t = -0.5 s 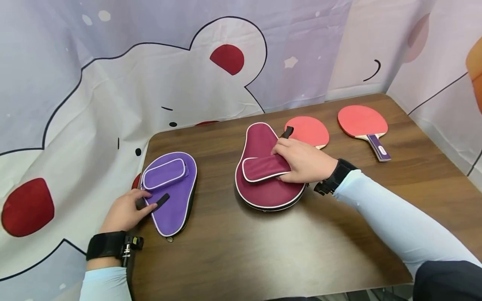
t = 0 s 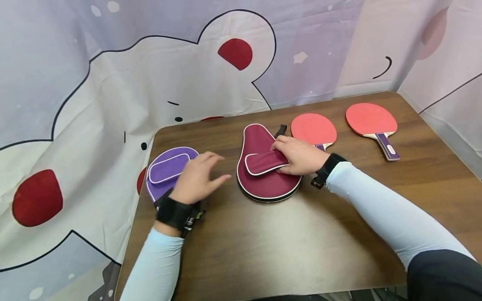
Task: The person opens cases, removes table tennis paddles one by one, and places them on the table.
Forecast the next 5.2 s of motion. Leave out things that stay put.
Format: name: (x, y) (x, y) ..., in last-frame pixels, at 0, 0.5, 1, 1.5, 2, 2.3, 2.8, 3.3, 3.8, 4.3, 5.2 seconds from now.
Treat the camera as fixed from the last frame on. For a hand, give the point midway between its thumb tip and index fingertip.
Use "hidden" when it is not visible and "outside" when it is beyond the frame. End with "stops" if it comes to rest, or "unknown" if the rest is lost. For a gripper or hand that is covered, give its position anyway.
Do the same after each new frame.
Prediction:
left hand: (227, 168) (259, 168) (259, 167) (260, 168) (260, 168) (260, 168) (259, 168) (259, 170) (261, 172) (265, 176) (247, 165)
right hand: (277, 162) (292, 160) (299, 162) (301, 165) (306, 177) (304, 177) (306, 181) (304, 192) (294, 199) (281, 208) (314, 167)

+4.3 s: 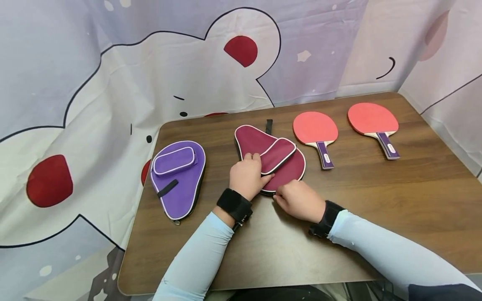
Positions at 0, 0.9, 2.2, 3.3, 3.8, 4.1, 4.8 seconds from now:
maroon paddle case: (270, 160) (273, 154) (268, 152) (266, 153) (262, 157) (259, 158) (255, 159)
left hand: (266, 171) (249, 160) (251, 160) (253, 167) (253, 173) (252, 179) (256, 176)
right hand: (281, 201) (314, 164) (305, 168) (295, 172) (291, 172) (283, 176) (271, 193)

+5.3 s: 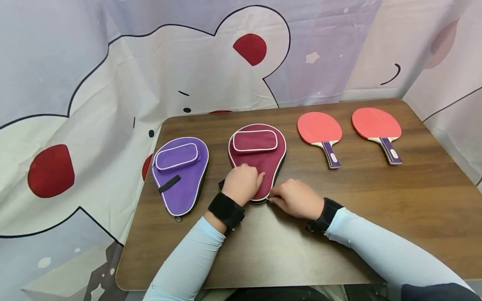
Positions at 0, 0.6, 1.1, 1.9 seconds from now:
maroon paddle case: (257, 158) (261, 147) stops
left hand: (259, 178) (260, 169) stops
right hand: (274, 201) (301, 177) (286, 190) (286, 163)

